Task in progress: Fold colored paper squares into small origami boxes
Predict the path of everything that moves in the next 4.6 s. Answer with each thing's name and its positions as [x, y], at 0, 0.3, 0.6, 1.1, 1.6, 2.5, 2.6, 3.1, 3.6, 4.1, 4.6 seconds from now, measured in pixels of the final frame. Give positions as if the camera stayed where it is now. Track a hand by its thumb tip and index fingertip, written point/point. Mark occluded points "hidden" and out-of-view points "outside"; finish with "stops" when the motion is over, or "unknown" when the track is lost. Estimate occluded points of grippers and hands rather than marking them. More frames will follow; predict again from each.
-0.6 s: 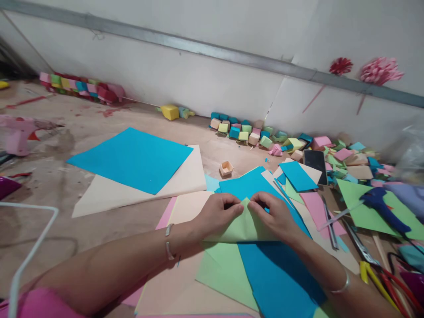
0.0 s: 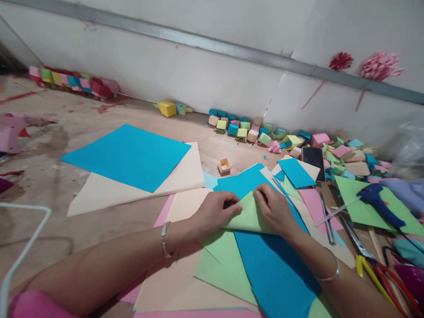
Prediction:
light green paper square: [248, 217] [250, 206] [249, 205] [248, 203] [252, 200] [257, 208] [258, 209] [262, 205] [266, 206] [267, 208] [265, 204]
left hand: [242, 207]/[241, 209] [237, 202]/[238, 203] [234, 205]/[237, 201] [233, 205]/[232, 211] [248, 222]/[253, 216] [258, 205]/[257, 204] [258, 206]/[259, 201] [259, 207]/[263, 197] [258, 207]/[264, 196] [259, 207]/[268, 202] [259, 203]/[266, 187]
right hand: [256, 192]/[256, 197] [262, 185]/[261, 188] [259, 185]/[261, 189] [258, 185]/[258, 190] [258, 184]/[259, 189] [259, 185]/[258, 189] [259, 185]/[259, 189] [274, 204]/[270, 208] [298, 237]/[289, 224] [285, 232]/[274, 217] [275, 215]/[277, 197]

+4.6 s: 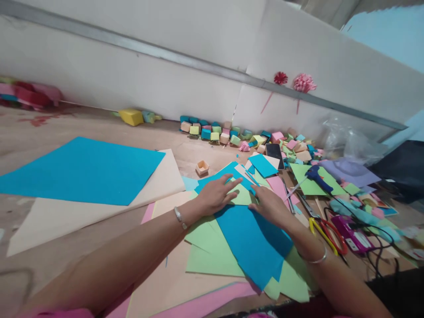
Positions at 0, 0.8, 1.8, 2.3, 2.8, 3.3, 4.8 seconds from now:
light green paper square: [242, 196] [244, 179] [246, 175] [250, 184] [247, 193] [244, 200] [244, 212]
left hand: [237, 195]/[240, 181] [228, 188]/[227, 181] [232, 174]/[229, 190] [239, 195]/[236, 154] [240, 182]/[234, 185] [232, 195]/[227, 191] [236, 212]/[240, 211]
right hand: [251, 204]/[251, 189] [262, 190]/[261, 191] [269, 185]/[267, 184] [272, 194]/[277, 195] [266, 194]/[258, 189] [258, 204]/[259, 204] [259, 213]/[256, 221]

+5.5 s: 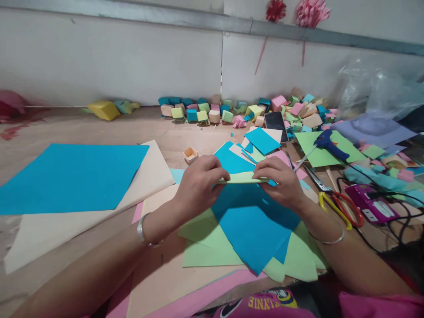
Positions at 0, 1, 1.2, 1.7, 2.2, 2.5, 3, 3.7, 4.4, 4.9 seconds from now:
light green paper square: [242, 178] [232, 196] [231, 193] [232, 193] [231, 196] [231, 196] [231, 196] [242, 194] stops
left hand: [225, 180]/[227, 183] [219, 189]/[219, 182] [213, 185]/[215, 186] [211, 183]/[212, 188] [212, 185]/[214, 188] [212, 186]/[215, 189] [213, 187]/[213, 194] [229, 187]/[229, 189] [242, 205]/[242, 188] [238, 214]/[241, 190]
right hand: [259, 179]/[254, 183] [253, 183]/[248, 172] [253, 180]/[249, 174] [255, 177]/[254, 182] [252, 178]/[257, 187] [251, 178]/[257, 188] [250, 180]/[254, 187] stops

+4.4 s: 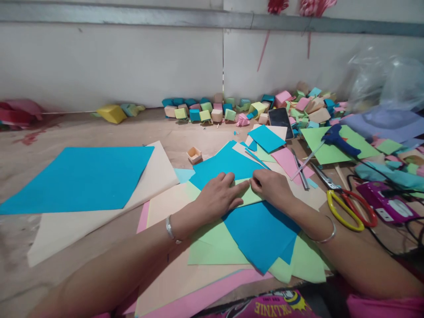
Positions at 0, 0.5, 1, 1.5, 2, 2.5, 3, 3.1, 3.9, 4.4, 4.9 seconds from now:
light green paper square: [246, 194] [245, 195] [239, 193] [246, 193] [242, 193] [232, 195] [231, 200] [231, 200] [230, 216] [222, 192] [229, 195]
left hand: [246, 204]/[246, 186] [242, 213]/[245, 189] [241, 213]/[241, 193] [242, 212]/[244, 189] [245, 208]/[243, 185] [204, 217]/[204, 182] [218, 192]/[222, 186] [222, 192]/[225, 188] [238, 199]/[225, 169] [214, 188]/[218, 172] [218, 181]/[219, 173]
right hand: [253, 178]/[257, 183] [254, 178]/[258, 183] [240, 204]/[247, 200] [274, 193]/[284, 191] [250, 199]/[251, 203] [251, 200]/[252, 204] [249, 194]/[239, 185] [246, 192]/[238, 182] [249, 213]/[246, 219] [251, 187]/[239, 187] [255, 193]/[247, 196]

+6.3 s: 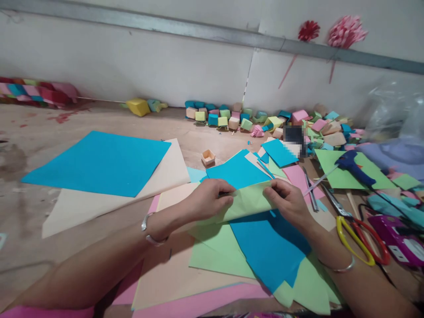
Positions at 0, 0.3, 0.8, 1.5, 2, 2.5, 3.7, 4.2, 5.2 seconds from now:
left hand: [233, 198]/[234, 204] [236, 195]/[237, 201] [233, 194]/[237, 197] [230, 191]/[233, 194] [240, 196]/[240, 198] [253, 200]/[242, 193] [255, 220]/[241, 196] [255, 217]/[241, 193] [219, 228]/[209, 200]
right hand: [265, 190]/[266, 193] [265, 190]/[267, 195] [264, 188]/[268, 197] [261, 188]/[271, 199] [260, 189]/[269, 199] [260, 189]/[268, 199] [263, 211]/[265, 212] [263, 209]/[261, 213] [266, 210]/[263, 213]

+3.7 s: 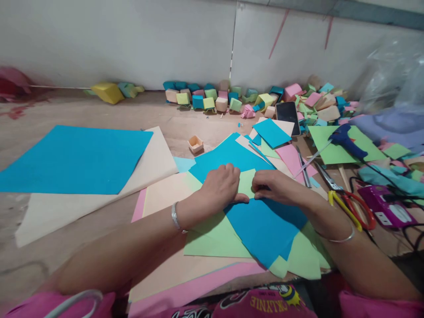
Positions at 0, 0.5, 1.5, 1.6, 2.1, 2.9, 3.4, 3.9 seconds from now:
light green paper square: [244, 185] [243, 184] [231, 189] [232, 189] [236, 195] [231, 162] [230, 172] [224, 178]
left hand: [248, 203]/[233, 182] [248, 201]/[233, 179] [211, 216]/[199, 190] [209, 218]/[199, 188] [218, 183]/[217, 185] [229, 187]/[234, 146] [217, 167]/[214, 153] [213, 178]/[212, 172]
right hand: [256, 194]/[258, 195] [255, 192]/[253, 197] [259, 193]/[256, 197] [258, 193]/[256, 197] [255, 183]/[251, 169] [253, 171]/[255, 173] [244, 156]/[237, 141] [244, 173]/[233, 171]

